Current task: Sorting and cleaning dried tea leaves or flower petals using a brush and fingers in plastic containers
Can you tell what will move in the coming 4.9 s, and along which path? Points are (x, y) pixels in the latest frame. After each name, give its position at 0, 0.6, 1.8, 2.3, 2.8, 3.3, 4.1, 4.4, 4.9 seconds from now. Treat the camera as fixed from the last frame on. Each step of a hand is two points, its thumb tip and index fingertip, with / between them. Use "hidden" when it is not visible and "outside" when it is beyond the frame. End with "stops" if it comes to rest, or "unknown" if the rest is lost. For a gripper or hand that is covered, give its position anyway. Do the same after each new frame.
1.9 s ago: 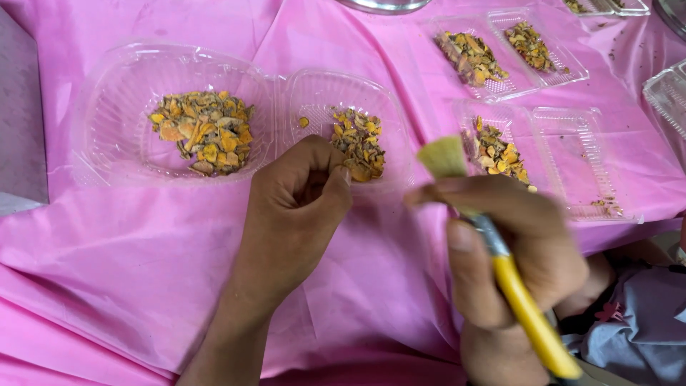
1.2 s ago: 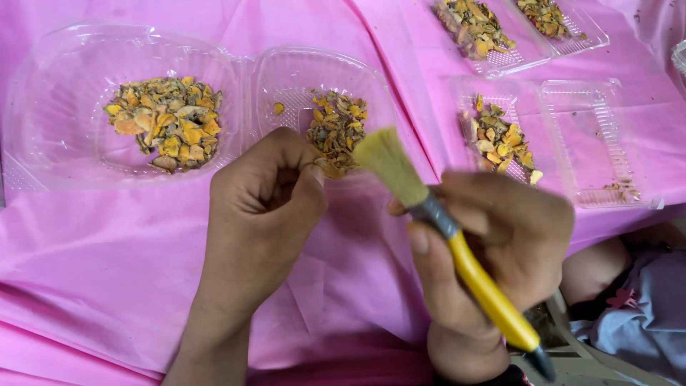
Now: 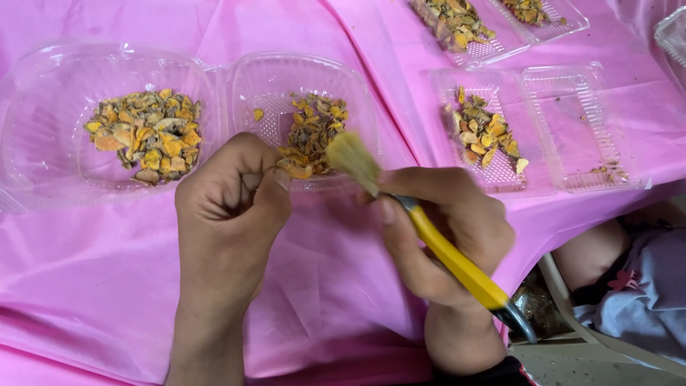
yellow-handled paintbrush: (427, 229) (424, 204) (481, 230) (461, 243) (450, 256) (445, 262) (463, 251) (444, 229) (531, 169)
dried orange-and-grey slice: (296, 169) hidden (333, 180) (332, 179) (331, 180) (329, 174) (324, 177) (314, 178) hidden
left hand: (281, 179)/(266, 207) (299, 195)/(303, 189) (324, 196)/(318, 212) (322, 196)/(316, 208) (322, 194)/(320, 204) (324, 192)/(324, 202) (315, 190)/(310, 210) (307, 188)/(304, 201) (314, 194)/(315, 185)
right hand: (386, 205)/(391, 181) (384, 181)/(368, 170) (523, 218)/(478, 158) (411, 215)/(417, 191) (391, 235)/(385, 220) (393, 243)/(396, 215) (422, 224)/(428, 191) (400, 190)/(382, 184) (470, 132)/(471, 126)

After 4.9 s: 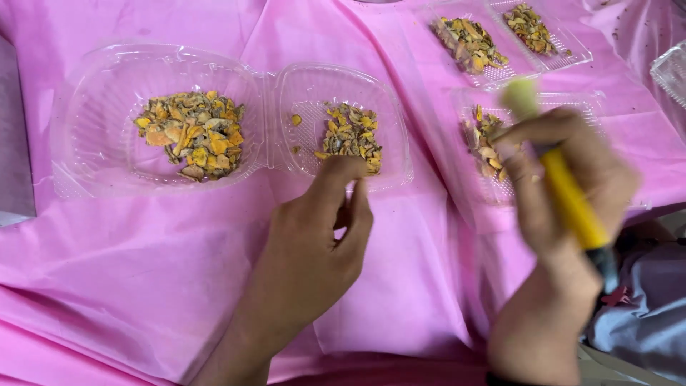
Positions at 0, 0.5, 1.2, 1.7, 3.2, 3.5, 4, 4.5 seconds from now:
yellow-handled paintbrush: (563, 182) (465, 138) (412, 102) (427, 161) (489, 222) (488, 220) (517, 220) (519, 222)
small dried yellow flake: hidden hidden (359, 121) (324, 171) (326, 158) hidden hidden hidden
left hand: (362, 195)/(366, 187) (334, 178)/(330, 154) (330, 174)/(323, 185) (338, 171)/(344, 166) (323, 180)/(318, 178) (362, 169)/(359, 157) (399, 367)/(400, 365) (361, 348)/(367, 340)
right hand: (509, 147)/(506, 141) (422, 117)/(404, 111) (368, 114)/(372, 119) (351, 134)/(355, 137) (445, 189)/(460, 161) (446, 189)/(457, 162) (474, 190)/(482, 161) (476, 190)/(480, 163)

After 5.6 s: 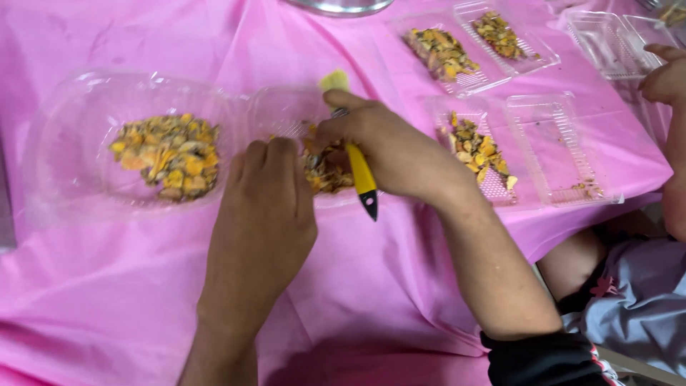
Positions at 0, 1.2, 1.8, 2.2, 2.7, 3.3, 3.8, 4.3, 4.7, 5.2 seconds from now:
yellow-handled paintbrush: (353, 148) (390, 165) (403, 182) (414, 217) (425, 230) (417, 232) (433, 243) (438, 249) (396, 198) (419, 204)
narrow dried orange slice: hidden (317, 165) (310, 166) (312, 168) (314, 170) (320, 175) (319, 176) (318, 172) (344, 186) (375, 207)
left hand: (290, 175)/(302, 162) (311, 177)/(314, 187) (306, 177)/(301, 197) (308, 173)/(306, 194) (309, 178)/(305, 198) (310, 179)/(312, 195) (310, 180)/(311, 197) (310, 179)/(312, 194) (342, 197)/(343, 212) (370, 215)/(371, 227)
right hand: (332, 160)/(313, 163) (326, 172)/(328, 176) (355, 162)/(335, 114) (389, 213)/(403, 178) (398, 222)/(413, 183) (394, 230)/(405, 193) (402, 220)/(404, 202) (396, 230)/(387, 224) (358, 194)/(355, 173) (392, 212)/(388, 201)

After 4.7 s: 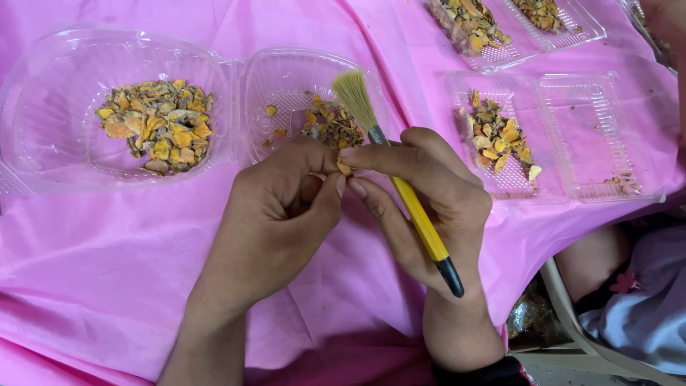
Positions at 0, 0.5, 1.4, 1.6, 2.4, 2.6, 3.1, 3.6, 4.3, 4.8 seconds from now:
yellow-handled paintbrush: (401, 184) (428, 193) (443, 241) (453, 228) (396, 252) (380, 259) (431, 241) (455, 242) (602, 124) (462, 87)
narrow dried orange slice: (343, 167) (376, 193) (335, 186) (334, 177) (306, 150) (301, 143) (313, 158) (318, 166) hidden hidden
left hand: (341, 180)/(340, 196) (370, 202)/(371, 216) (331, 187)/(320, 201) (325, 186)/(323, 195) (298, 155)/(301, 171) (300, 157)/(305, 167) (304, 166)/(300, 187) (309, 179)/(307, 189) (325, 187)/(305, 172) (324, 200)/(305, 164)
right hand: (358, 177)/(355, 153) (396, 200)/(393, 188) (406, 236)/(396, 200) (421, 223)/(427, 177) (361, 234)/(365, 199) (354, 241)/(346, 204) (403, 229)/(424, 183) (429, 239)/(397, 209) (541, 93)/(561, 100) (457, 101)/(394, 81)

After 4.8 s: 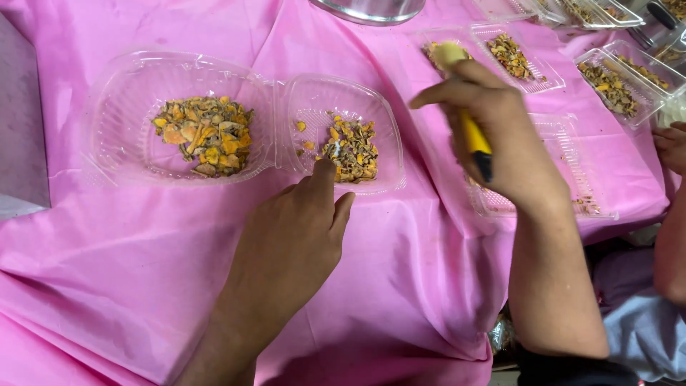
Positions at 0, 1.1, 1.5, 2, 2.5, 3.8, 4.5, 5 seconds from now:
yellow-handled paintbrush: (466, 116) (374, 122) (397, 135) (382, 131) (424, 165) (398, 138) (421, 189) (445, 203)
broad dried orange slice: hidden (334, 133) (345, 147) (345, 139) (337, 130) (344, 134) (342, 141) (340, 145)
left hand: (348, 202)/(333, 172) (343, 201)/(325, 178) (330, 164)/(333, 160) (336, 152)/(343, 151) (326, 135)/(334, 149) (341, 142)/(353, 151) (329, 155)/(337, 164) (327, 150)/(331, 163)
right hand: (461, 126)/(413, 108) (344, 138)/(348, 142) (351, 153)/(354, 158) (345, 141)/(349, 144) (405, 167)/(401, 116) (358, 141)/(353, 139) (402, 197)/(404, 162) (431, 202)/(432, 169)

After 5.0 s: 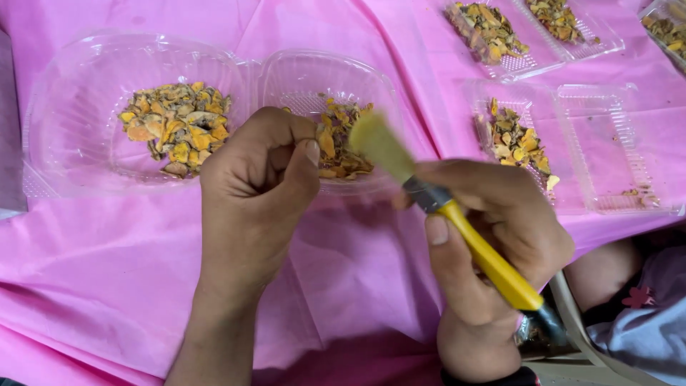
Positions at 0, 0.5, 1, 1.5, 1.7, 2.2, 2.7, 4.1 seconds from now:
yellow-handled paintbrush: (456, 218) (448, 238) (444, 189) (441, 212) (437, 216) (440, 265) (476, 265) (387, 102)
broad dried orange slice: (326, 143) (332, 141) (383, 181) (384, 193) (380, 195) (366, 183) (352, 172) hidden
left hand: (311, 148)/(313, 166) (318, 147)/(326, 156) (374, 189)/(381, 190) (375, 199)/(349, 231) (372, 201)/(347, 231) (349, 190)/(331, 214) (342, 186)/(343, 199) (319, 176)/(323, 179)
right hand: (437, 218)/(442, 171) (430, 233)/(394, 206) (397, 191)/(406, 182) (387, 206)/(401, 217) (393, 203)/(405, 217) (415, 251)/(405, 221) (447, 258)/(461, 218) (344, 123)/(329, 112)

